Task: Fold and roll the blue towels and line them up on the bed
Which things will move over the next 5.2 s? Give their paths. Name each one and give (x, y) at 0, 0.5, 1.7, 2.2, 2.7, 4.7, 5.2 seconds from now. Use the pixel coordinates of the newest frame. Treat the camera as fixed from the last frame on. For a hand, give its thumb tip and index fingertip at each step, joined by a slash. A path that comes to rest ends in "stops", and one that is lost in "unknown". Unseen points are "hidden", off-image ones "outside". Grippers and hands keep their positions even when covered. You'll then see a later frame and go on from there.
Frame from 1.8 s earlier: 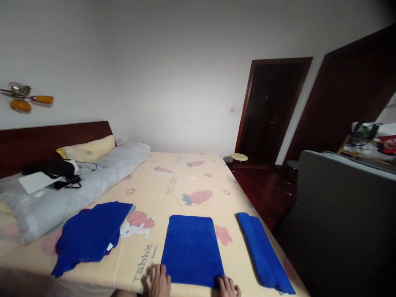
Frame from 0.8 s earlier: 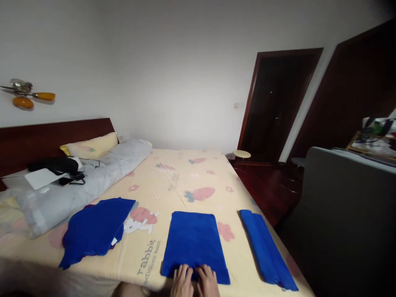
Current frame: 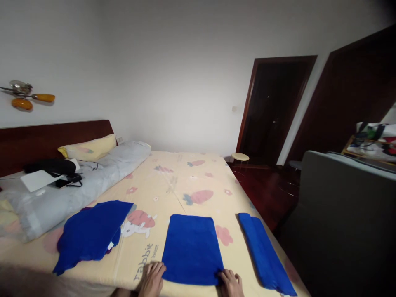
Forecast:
blue towel: (192, 248) (192, 254) (192, 254) (193, 254) (192, 260) (192, 259) (192, 265)
left hand: (157, 280)/(167, 272) (153, 281)/(160, 277) (162, 286)/(169, 270) (159, 280)/(167, 275) (159, 273)/(164, 268) (162, 282)/(170, 266) (159, 277)/(166, 268)

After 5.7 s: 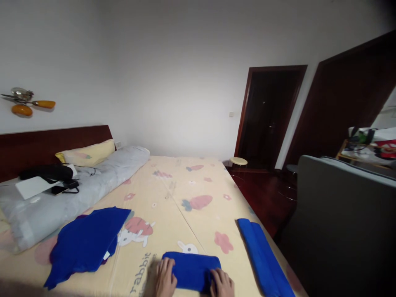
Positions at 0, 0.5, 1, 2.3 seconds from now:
left hand: (169, 277)/(175, 262) (166, 292)/(171, 270) outside/(192, 275) (160, 272)/(163, 258)
right hand: (214, 281)/(209, 270) (216, 296)/(211, 280) (198, 295)/(192, 277) (222, 277)/(217, 262)

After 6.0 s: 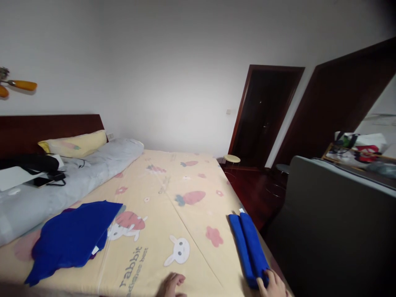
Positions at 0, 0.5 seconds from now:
right hand: (261, 275)/(262, 271) (246, 271)/(259, 256)

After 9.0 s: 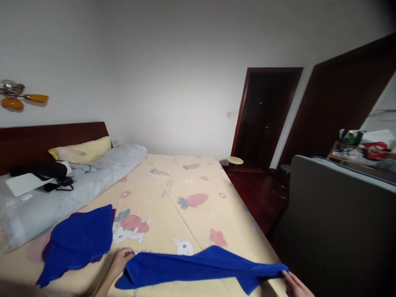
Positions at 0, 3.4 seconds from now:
left hand: (137, 253)/(134, 256) (129, 266)/(132, 265)
right hand: (280, 268)/(282, 269) (261, 292)/(260, 290)

